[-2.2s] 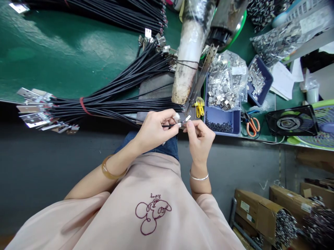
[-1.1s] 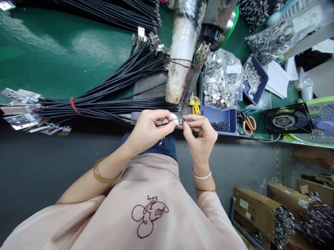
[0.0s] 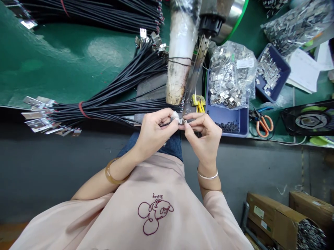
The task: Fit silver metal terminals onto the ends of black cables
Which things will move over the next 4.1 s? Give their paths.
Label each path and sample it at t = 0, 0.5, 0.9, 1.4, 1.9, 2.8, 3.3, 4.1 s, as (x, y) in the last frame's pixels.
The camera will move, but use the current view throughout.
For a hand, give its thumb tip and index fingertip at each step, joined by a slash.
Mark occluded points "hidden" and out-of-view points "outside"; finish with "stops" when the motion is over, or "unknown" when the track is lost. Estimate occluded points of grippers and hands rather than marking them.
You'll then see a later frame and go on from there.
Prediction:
silver metal terminal: (182, 122) (181, 121) (182, 123) (182, 124) (181, 135) (181, 121) (181, 139) (178, 142)
left hand: (178, 121)/(176, 127) (178, 120)/(175, 127) (178, 123)/(176, 127) (177, 124)/(175, 130) (173, 136)/(171, 141) (178, 119)/(176, 126) (175, 140)/(175, 146) (167, 117)/(168, 119)

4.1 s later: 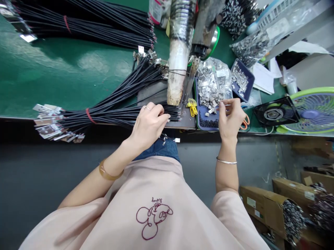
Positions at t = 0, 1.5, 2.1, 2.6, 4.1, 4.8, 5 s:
silver metal terminal: (221, 104) (187, 121) (186, 123) (184, 119) stops
left hand: (167, 117)/(168, 120) (180, 124)/(180, 126) (180, 124)/(180, 128) (178, 122)/(178, 126) (179, 120)/(181, 125) stops
right hand: (221, 103)/(220, 104) (191, 124)/(191, 123) (188, 125)/(189, 126) (189, 125)/(189, 123) (186, 122)/(184, 124) stops

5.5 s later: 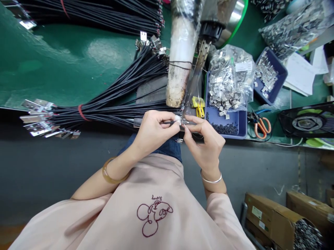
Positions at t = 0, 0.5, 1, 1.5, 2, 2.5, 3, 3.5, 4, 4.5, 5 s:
silver metal terminal: (184, 122) (181, 124) (182, 120) (182, 127) (189, 134) (178, 134) (180, 132) (187, 140) (186, 126) (179, 126) (178, 127)
left hand: (178, 125)/(178, 130) (177, 125)/(177, 127) (177, 122)/(177, 124) (178, 128)/(177, 129) (176, 133)/(174, 140) (174, 138)/(169, 140) (176, 133)/(175, 136) (179, 140)/(180, 142) (179, 129)/(177, 132) (180, 129)/(175, 128) (179, 129)/(175, 129)
right hand: (186, 129)/(185, 133) (184, 129)/(185, 133) (184, 125)/(183, 130) (184, 131)/(184, 134) (198, 131)/(200, 132) (183, 134)/(183, 135) (180, 135)/(182, 132) (212, 112)/(210, 114) (212, 118)/(212, 119) (196, 126)/(196, 127) (187, 125)/(185, 130)

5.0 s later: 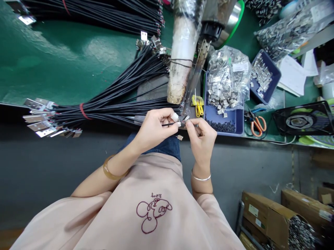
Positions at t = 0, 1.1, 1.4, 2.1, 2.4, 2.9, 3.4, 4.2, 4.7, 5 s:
silver metal terminal: (179, 124) (182, 119) (182, 120) (182, 124) (185, 139) (178, 139) stops
silver metal terminal: hidden hidden hidden hidden hidden hidden (215, 113) (186, 121) (189, 120) (186, 123)
left hand: (179, 126)/(176, 125) (180, 120)/(179, 121) (180, 119)/(179, 120) (181, 124)/(177, 127) (179, 138)/(178, 142) (172, 113)/(174, 116) (176, 136)/(175, 141) (181, 124)/(180, 128) (181, 127)/(180, 129) (180, 124)/(180, 127)
right hand: (188, 122)/(185, 127) (187, 121)/(188, 124) (187, 121)/(187, 123) (188, 125)/(188, 127) (254, 137)/(262, 135) (220, 115)/(219, 117) (217, 115)/(217, 118) (189, 126)/(189, 126) (193, 124)/(194, 125) (191, 125)/(192, 127)

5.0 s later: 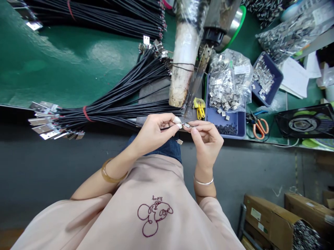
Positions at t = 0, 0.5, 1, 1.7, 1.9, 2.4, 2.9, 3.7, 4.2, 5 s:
silver metal terminal: (187, 126) (185, 128) (186, 126) (188, 121) (187, 119) (189, 122) (187, 118) (188, 122) (185, 119) (182, 121)
right hand: (192, 128)/(193, 130) (191, 132)/(192, 132) (191, 133)/(192, 133) (187, 132)/(185, 128) (185, 131)/(182, 130) (194, 131)/(195, 130) (186, 128)/(184, 130) (190, 127)/(189, 129) (188, 123)/(186, 126) (186, 126)/(186, 129)

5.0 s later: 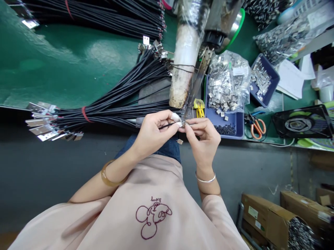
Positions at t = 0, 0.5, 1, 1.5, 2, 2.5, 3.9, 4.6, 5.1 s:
silver metal terminal: (183, 122) (184, 120) (185, 122) (187, 129) (180, 129) (183, 132) (183, 124) (180, 129) (180, 129)
left hand: (181, 126)/(181, 125) (179, 124)/(181, 124) (179, 125)/(182, 124) (179, 130)/(184, 131) (176, 131)/(176, 133) (176, 131)/(177, 133) (178, 128)/(177, 130) (179, 131)/(176, 131) (179, 131)/(175, 132)
right hand: (186, 127)/(187, 129) (186, 124)/(185, 125) (187, 126)/(186, 129) (190, 122)/(192, 127) (184, 132)/(181, 130) (187, 131)/(187, 132) (221, 115)/(222, 118) (189, 122)/(186, 130) (186, 122)/(188, 135)

